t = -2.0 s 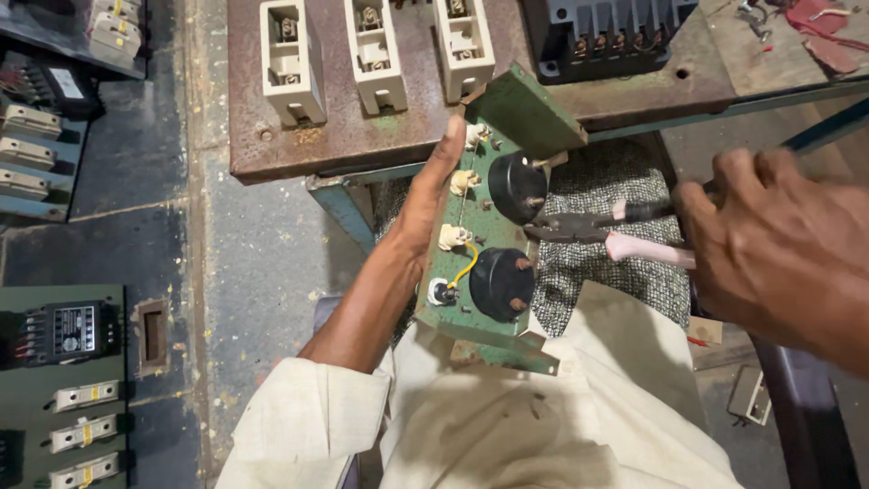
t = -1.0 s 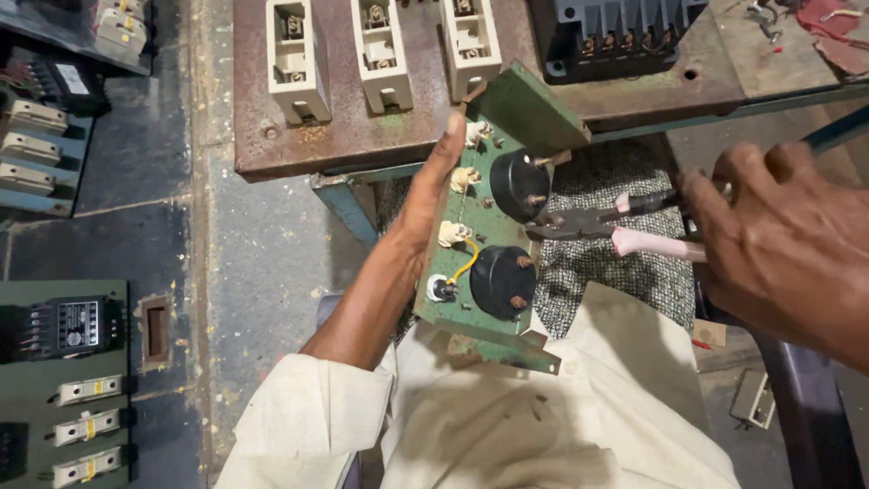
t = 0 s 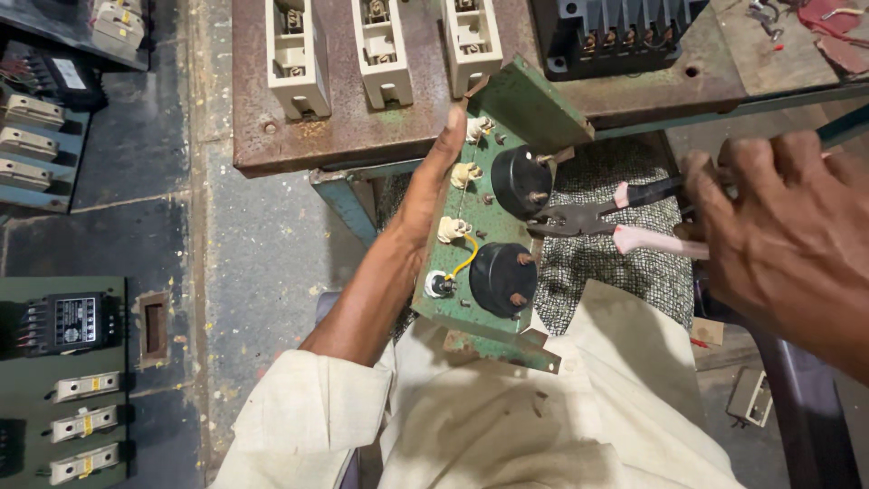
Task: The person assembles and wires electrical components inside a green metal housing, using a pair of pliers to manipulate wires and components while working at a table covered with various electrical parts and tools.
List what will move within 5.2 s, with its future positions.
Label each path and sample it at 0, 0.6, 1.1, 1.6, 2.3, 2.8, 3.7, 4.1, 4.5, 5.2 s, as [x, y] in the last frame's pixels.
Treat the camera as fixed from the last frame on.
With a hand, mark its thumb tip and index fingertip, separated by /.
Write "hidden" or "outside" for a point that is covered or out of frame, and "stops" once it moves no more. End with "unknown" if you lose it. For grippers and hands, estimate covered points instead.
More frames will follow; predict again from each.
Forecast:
green metal housing with two black round meters: [494, 225] [497, 224] [492, 222] [496, 226] [493, 219] [499, 204] [523, 179] stops
pliers with pink handles: [629, 219] [628, 228] [626, 212] [628, 232] [636, 222] [817, 97] [739, 32] stops
left hand: [453, 112]/[520, 111] [465, 108]/[530, 126] [449, 110]/[517, 107] [463, 115]/[524, 132] [454, 103]/[521, 111] [441, 100]/[505, 91] [425, 82]/[518, 65] [411, 83]/[515, 65] [416, 86]/[509, 67] [422, 87]/[516, 74]
right hand: [712, 232]/[714, 158] [693, 254]/[706, 220] [715, 224]/[711, 142] [689, 258]/[703, 238] [697, 252]/[708, 235] [824, 148]/[803, 191] [640, 124]/[637, 111] [567, 172]/[571, 144] [563, 179]/[575, 145] [565, 172]/[579, 159]

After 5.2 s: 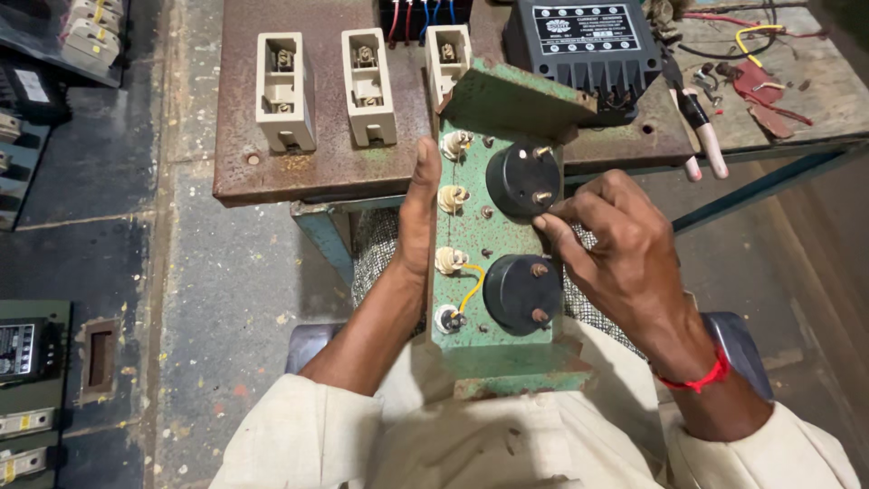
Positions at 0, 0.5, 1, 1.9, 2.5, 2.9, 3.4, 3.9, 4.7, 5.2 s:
green metal housing with two black round meters: [502, 232] [504, 236] [507, 232] [513, 252] [513, 252] [514, 254] [521, 259] [527, 254] [523, 259] [501, 237]
left hand: [420, 144]/[503, 136] [423, 143]/[509, 143] [427, 143]/[510, 144] [458, 149]/[537, 170] [458, 151]/[537, 170] [464, 153]/[539, 168] [472, 161]/[546, 181] [490, 168]/[557, 197] [506, 182]/[550, 174] [430, 145]/[507, 142]
right hand: [545, 225]/[558, 215] [546, 226]/[559, 211] [549, 229]/[556, 208] [518, 236]/[512, 214] [526, 236]/[518, 219] [523, 240]/[514, 225] [514, 227]/[531, 182] [535, 172]/[542, 149] [543, 164]/[552, 161] [603, 158]/[603, 143]

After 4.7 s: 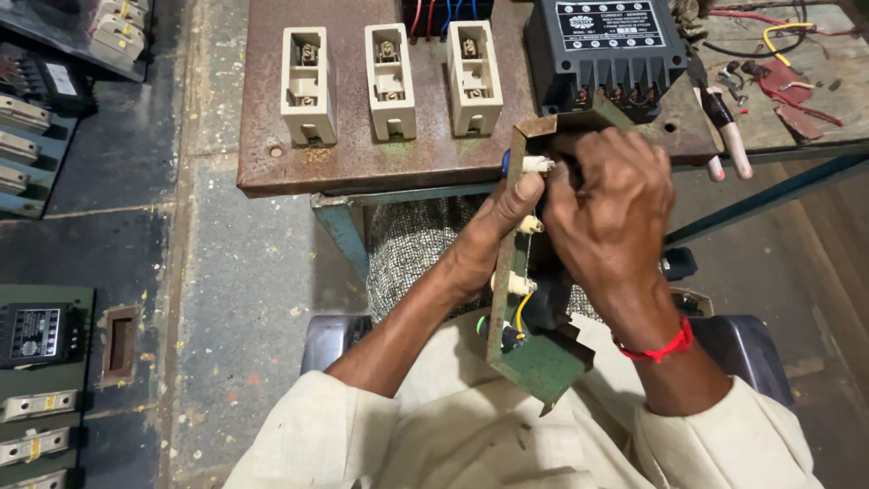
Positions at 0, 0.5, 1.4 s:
green metal housing with two black round meters: [540, 261] [518, 238] [532, 250]
left hand: [525, 184]/[568, 176] [449, 146]/[526, 143] [470, 163]/[531, 165]
right hand: [563, 165]/[572, 163] [625, 161]/[624, 146] [600, 182]/[602, 158]

